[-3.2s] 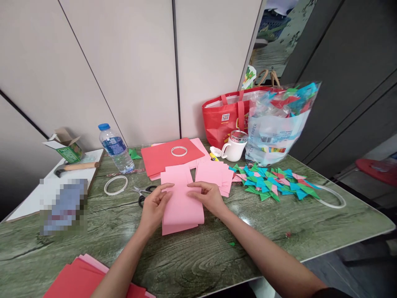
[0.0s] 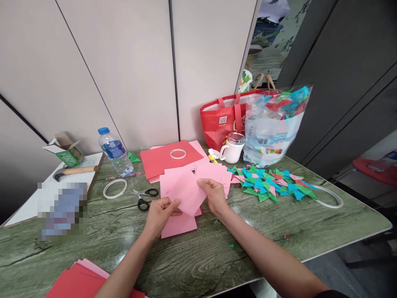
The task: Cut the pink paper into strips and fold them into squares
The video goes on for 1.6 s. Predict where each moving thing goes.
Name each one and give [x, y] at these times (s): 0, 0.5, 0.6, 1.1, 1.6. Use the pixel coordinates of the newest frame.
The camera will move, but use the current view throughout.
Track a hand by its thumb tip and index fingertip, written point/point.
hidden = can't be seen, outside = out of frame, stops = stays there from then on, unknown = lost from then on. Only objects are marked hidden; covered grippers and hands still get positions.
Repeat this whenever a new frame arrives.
left hand: [182, 201]/[177, 211] [180, 200]/[178, 197] [179, 199]/[178, 198] [176, 197]/[176, 200] [173, 196]/[177, 194]

